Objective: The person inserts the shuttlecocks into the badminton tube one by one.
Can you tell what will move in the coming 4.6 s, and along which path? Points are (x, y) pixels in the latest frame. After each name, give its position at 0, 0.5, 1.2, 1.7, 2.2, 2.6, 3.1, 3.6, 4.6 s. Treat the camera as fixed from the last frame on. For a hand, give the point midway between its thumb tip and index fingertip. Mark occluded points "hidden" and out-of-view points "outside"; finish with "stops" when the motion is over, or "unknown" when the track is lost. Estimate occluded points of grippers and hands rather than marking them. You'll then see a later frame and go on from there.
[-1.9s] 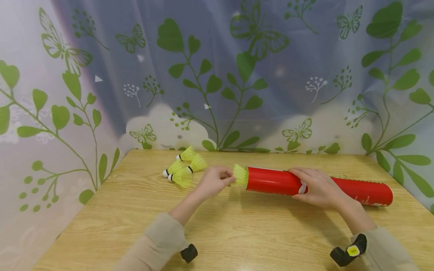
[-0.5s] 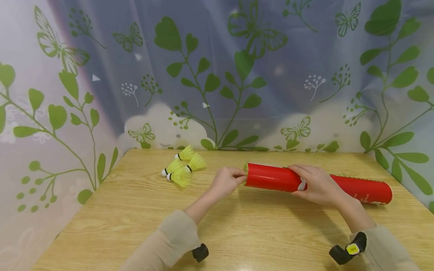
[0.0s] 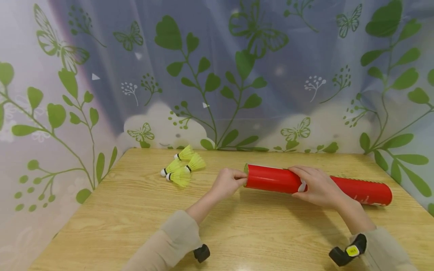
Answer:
yellow shuttlecock: (178, 178) (178, 178) (178, 178) (178, 178) (178, 178) (183, 178) (181, 180) (178, 184) (194, 180)
left hand: (247, 178) (245, 180) (212, 171) (189, 167) (181, 168) (183, 171) (179, 173) (177, 171) (192, 166)

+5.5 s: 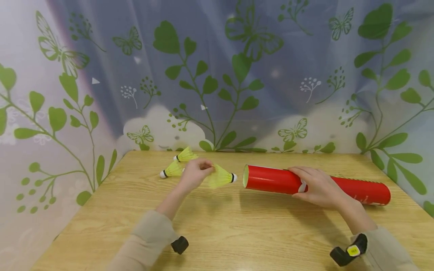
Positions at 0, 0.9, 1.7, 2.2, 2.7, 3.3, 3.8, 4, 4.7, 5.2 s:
yellow shuttlecock: (222, 177) (236, 176) (239, 177) (239, 176) (241, 177) (242, 177) (243, 177) hidden hidden hidden
left hand: (215, 167) (229, 166) (233, 167) (233, 167) (235, 171) (240, 172) (243, 173) (244, 173) (235, 166) (212, 163)

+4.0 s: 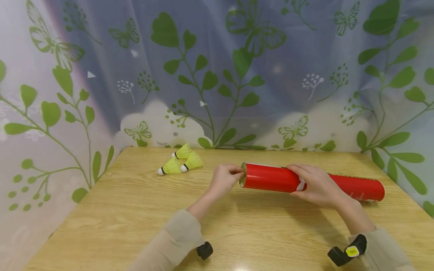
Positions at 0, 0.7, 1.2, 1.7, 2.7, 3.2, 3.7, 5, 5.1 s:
yellow shuttlecock: (169, 167) (169, 167) (169, 167) (169, 167) (169, 167) (172, 169) (168, 174) (191, 169) (193, 169)
left hand: (244, 171) (235, 164) (211, 160) (186, 157) (178, 159) (173, 161) (168, 161) (186, 158) (189, 159)

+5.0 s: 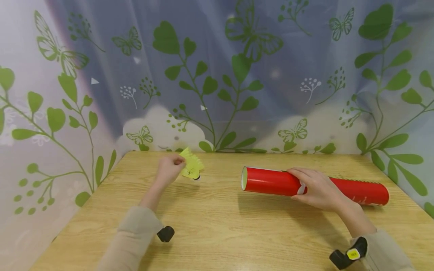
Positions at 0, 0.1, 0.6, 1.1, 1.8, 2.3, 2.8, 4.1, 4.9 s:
yellow shuttlecock: (191, 171) (194, 171) (208, 173) (222, 174) (237, 178) (240, 181) (240, 181) (243, 179) (245, 178)
left hand: (187, 161) (190, 162) (203, 165) (215, 166) (233, 171) (235, 173) (236, 173) (241, 173) (245, 173)

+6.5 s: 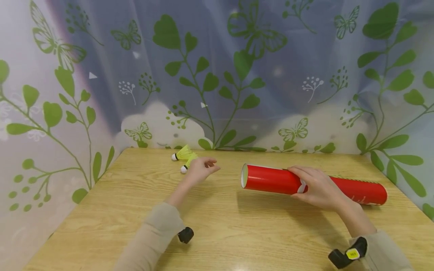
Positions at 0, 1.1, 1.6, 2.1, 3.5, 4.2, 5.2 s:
yellow shuttlecock: (189, 164) (189, 164) (197, 163) (198, 165) (216, 165) (231, 172) (242, 172)
left hand: (219, 163) (199, 155) (199, 157) (199, 160) (214, 160) (225, 165) (232, 169)

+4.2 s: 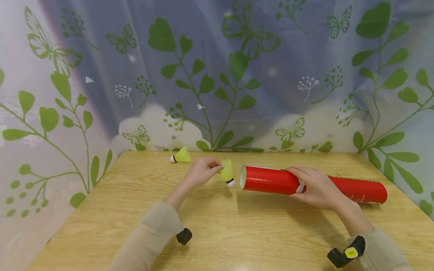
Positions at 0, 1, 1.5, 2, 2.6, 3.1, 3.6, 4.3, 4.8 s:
yellow shuttlecock: (227, 173) (237, 172) (241, 173) (243, 174) (243, 174) (244, 173) (245, 173) hidden hidden
left hand: (223, 166) (229, 170) (234, 177) (238, 179) (240, 177) (241, 174) (243, 174) (244, 177) (243, 179)

